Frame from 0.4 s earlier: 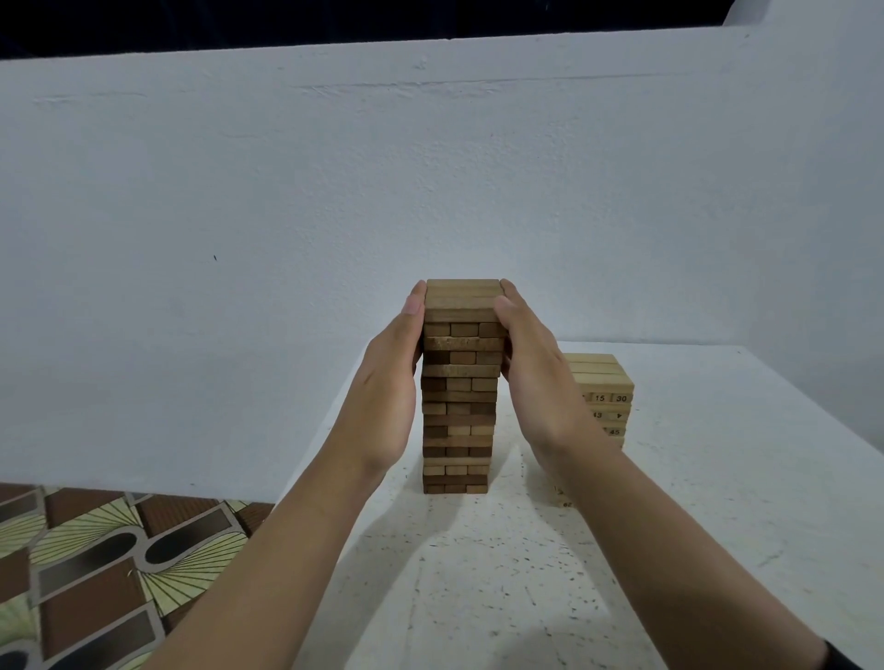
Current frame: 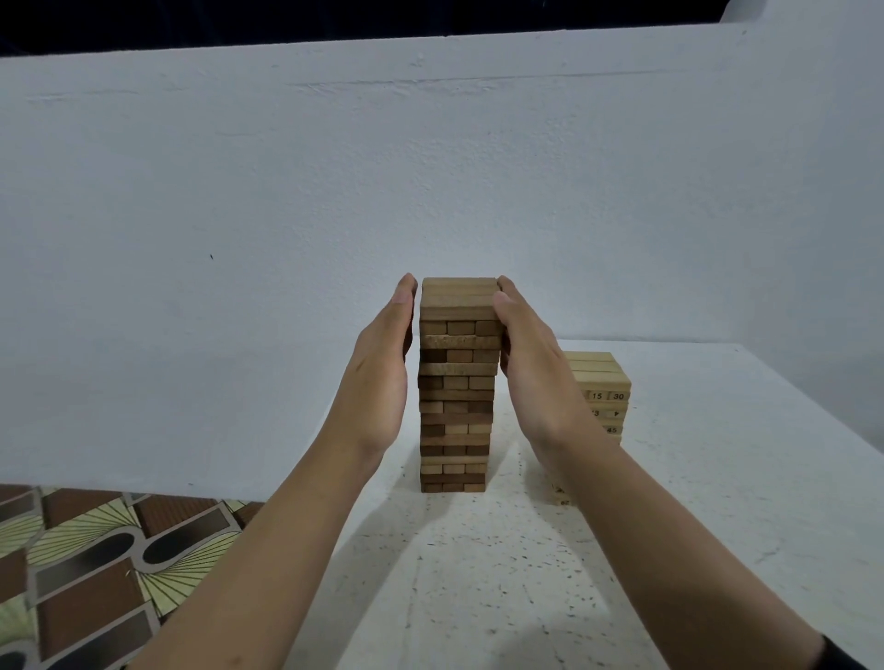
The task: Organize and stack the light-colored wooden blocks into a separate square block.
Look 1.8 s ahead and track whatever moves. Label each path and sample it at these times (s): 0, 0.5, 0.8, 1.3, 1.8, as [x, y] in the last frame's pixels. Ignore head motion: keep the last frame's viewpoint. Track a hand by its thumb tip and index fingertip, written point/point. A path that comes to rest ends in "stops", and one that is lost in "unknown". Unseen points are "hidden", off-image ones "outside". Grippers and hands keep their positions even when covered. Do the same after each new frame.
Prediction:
left hand: [417, 282]/[449, 268] [421, 285]/[490, 293] [421, 287]/[485, 291] [410, 330]/[467, 327] [417, 331]/[471, 325]
right hand: [503, 288]/[498, 269] [492, 287]/[475, 292] [494, 286]/[481, 278] [499, 321]/[473, 314] [498, 318]/[472, 310]

